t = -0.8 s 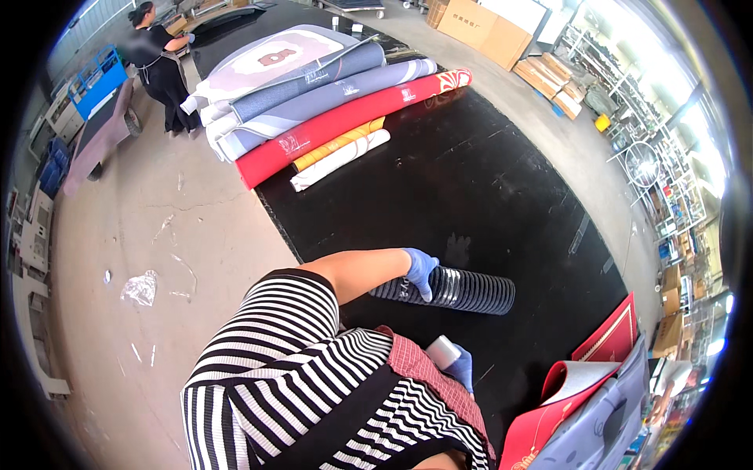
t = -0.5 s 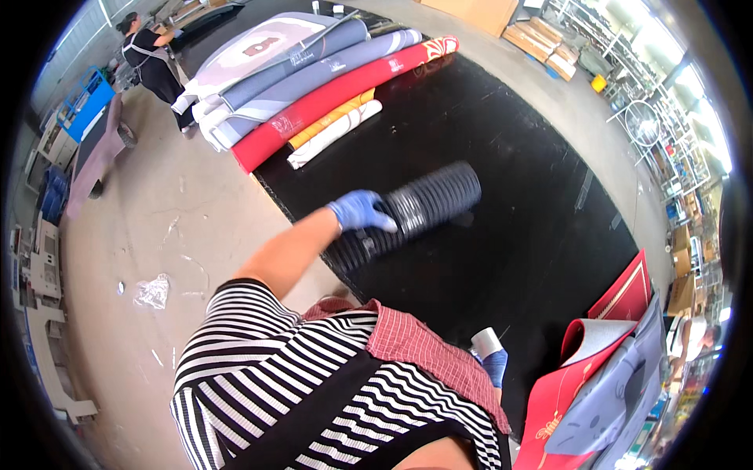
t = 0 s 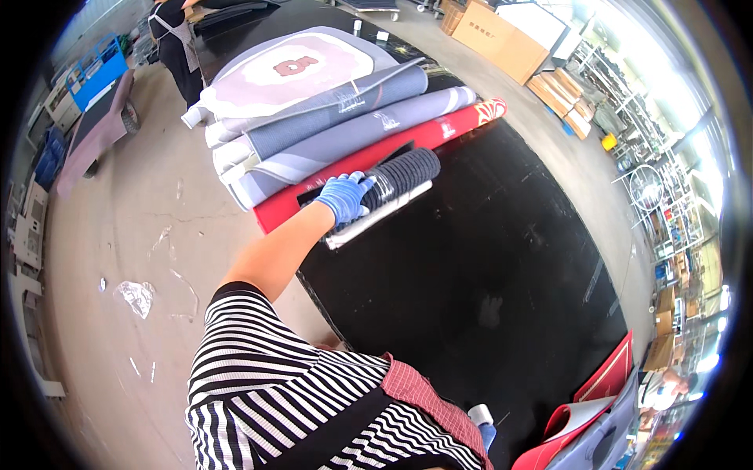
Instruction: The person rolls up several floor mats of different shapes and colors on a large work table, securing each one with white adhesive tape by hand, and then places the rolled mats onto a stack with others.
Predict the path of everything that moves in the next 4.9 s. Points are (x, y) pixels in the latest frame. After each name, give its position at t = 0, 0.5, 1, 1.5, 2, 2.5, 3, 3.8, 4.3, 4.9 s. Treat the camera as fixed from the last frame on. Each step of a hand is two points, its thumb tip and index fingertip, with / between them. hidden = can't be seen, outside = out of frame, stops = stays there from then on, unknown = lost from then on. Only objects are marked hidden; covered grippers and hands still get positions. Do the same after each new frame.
white tape roll: (480, 415) (474, 418) (471, 421) (492, 408) (500, 444) stops
red mat with gold knot pattern: (559, 446) (559, 446) (559, 446) (559, 446) (559, 446) (559, 446) outside outside (558, 466) (565, 459)
grey cat-shaped mat: (600, 441) (600, 441) (600, 441) (600, 441) (600, 441) (600, 441) (600, 441) (600, 441) (577, 454) (599, 451)
left hand: (365, 209)/(371, 179) (335, 112)/(335, 92) (344, 111)/(338, 91) (359, 140)/(363, 133) (409, 335)/(415, 329) (424, 374)/(433, 360) (427, 373)/(431, 362) (569, 399)/(549, 394) (539, 414)/(542, 405) (539, 406)/(536, 401)
right hand: (481, 416)/(480, 416) (471, 422)/(471, 423) (467, 432)/(467, 433) (490, 416)/(486, 418) (494, 437)/(483, 440) (508, 464)/(519, 464) (520, 457)/(529, 454) (541, 451)/(543, 446) outside outside

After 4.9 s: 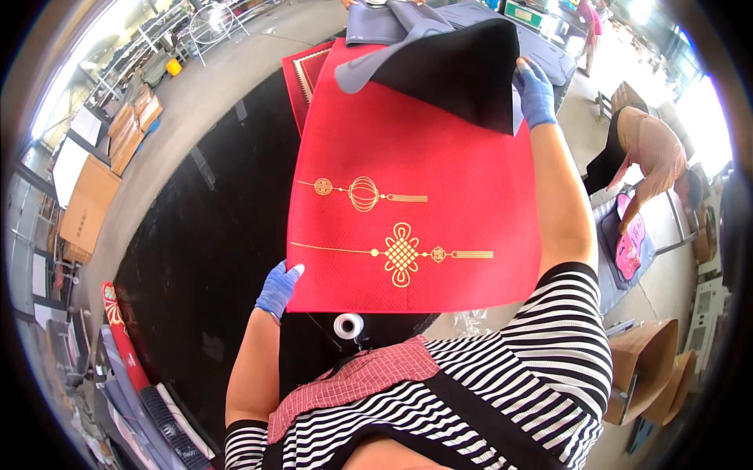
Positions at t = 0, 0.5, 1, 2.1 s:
grey cat-shaped mat: (438, 70) (451, 92) (455, 73) (378, 202)
left hand: (303, 265)/(305, 260) (300, 268)/(305, 263) (284, 267)/(284, 260) (271, 249)/(266, 243)
right hand: (519, 66)/(519, 62) (488, 160)/(508, 160) (452, 102)/(458, 97) (519, 174)/(523, 179)

